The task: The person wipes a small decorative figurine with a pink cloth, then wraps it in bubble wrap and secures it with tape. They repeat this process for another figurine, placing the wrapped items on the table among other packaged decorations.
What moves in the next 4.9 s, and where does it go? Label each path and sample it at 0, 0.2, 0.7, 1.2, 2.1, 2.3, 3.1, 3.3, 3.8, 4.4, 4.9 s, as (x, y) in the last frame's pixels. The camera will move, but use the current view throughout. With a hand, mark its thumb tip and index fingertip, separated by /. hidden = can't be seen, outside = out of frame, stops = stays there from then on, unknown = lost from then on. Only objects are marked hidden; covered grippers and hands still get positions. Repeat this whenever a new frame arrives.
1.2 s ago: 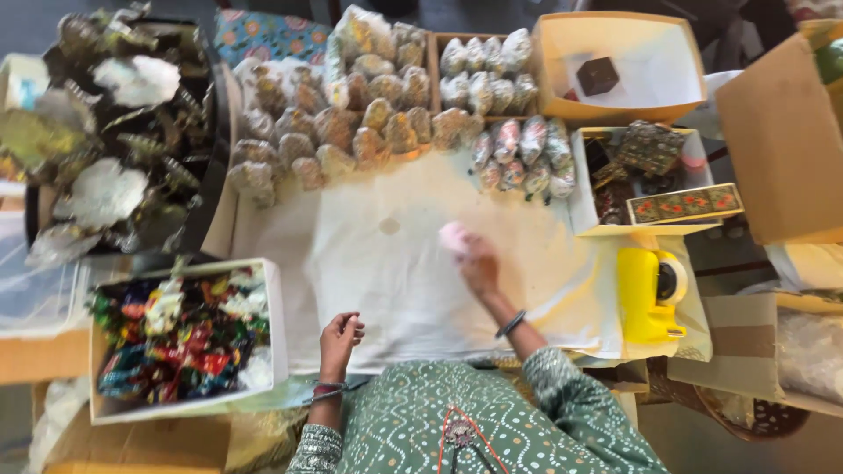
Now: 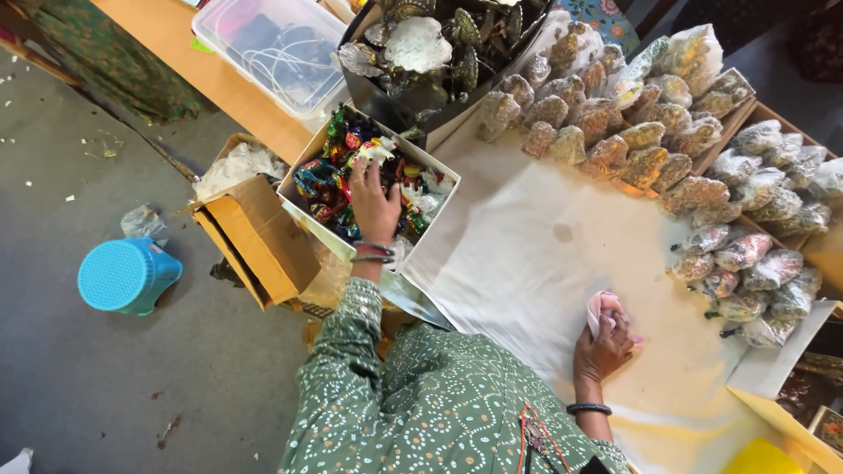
pink cloth: (602, 311) (600, 310) (599, 309) (598, 310) (602, 313) (602, 311) (604, 312) (604, 313) (601, 317) (564, 279) (541, 248)
white painted elephant figurine: (378, 149) (378, 149) (371, 156) (350, 179) (364, 197) stops
dark blue and red figurine: hidden hidden hidden hidden hidden hidden (361, 152) (358, 158) (523, 253) (536, 266) (523, 267)
left hand: (398, 184)/(378, 160) (391, 172)/(358, 143) (374, 163)/(359, 146) (326, 174)/(337, 180) (352, 153)/(350, 133) (352, 154)/(352, 132) (365, 157)/(353, 146) (346, 152)/(340, 151) (510, 237)/(513, 243) (531, 256)/(532, 265) (519, 258)/(519, 265)
right hand: (590, 324)/(604, 308) (589, 326)/(603, 309) (588, 323)/(598, 313) (586, 325)/(596, 314) (590, 325)/(603, 310) (591, 323)/(604, 311) (593, 322)/(608, 310) (583, 323)/(608, 312) (590, 321)/(602, 322) (556, 294)/(568, 289) (533, 255)/(536, 246)

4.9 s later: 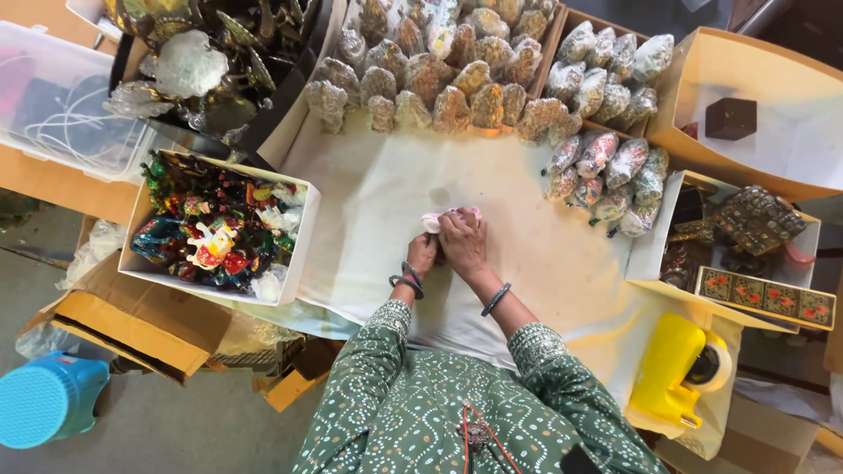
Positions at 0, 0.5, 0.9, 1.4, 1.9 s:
pink cloth: (445, 219) (436, 221) (464, 252) (480, 241) (492, 241)
dark blue and red figurine: (444, 238) (444, 245) (455, 237) (461, 263) (473, 263)
left hand: (437, 231)/(441, 237) (443, 231)/(444, 231) (441, 230)/(442, 231) (456, 246)/(465, 257) (465, 236)/(488, 253)
right hand: (441, 228)/(441, 219) (441, 225)/(447, 223) (467, 262)/(467, 252) (481, 245)/(482, 231) (495, 231)/(497, 245)

